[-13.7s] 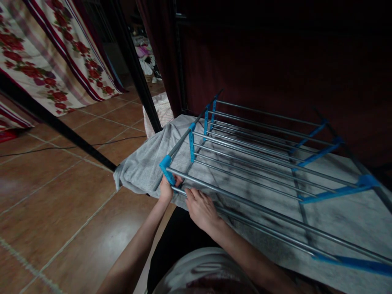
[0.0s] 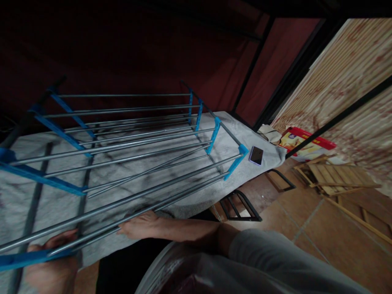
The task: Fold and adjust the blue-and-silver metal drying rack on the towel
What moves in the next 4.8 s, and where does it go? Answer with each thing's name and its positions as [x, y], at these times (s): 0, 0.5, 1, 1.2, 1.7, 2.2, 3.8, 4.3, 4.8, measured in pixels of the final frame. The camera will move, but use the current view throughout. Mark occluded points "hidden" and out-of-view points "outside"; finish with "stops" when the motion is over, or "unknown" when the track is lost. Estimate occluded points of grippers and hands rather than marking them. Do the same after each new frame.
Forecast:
blue-and-silver metal drying rack: hidden hidden [126, 160] [128, 158] [132, 162] stops

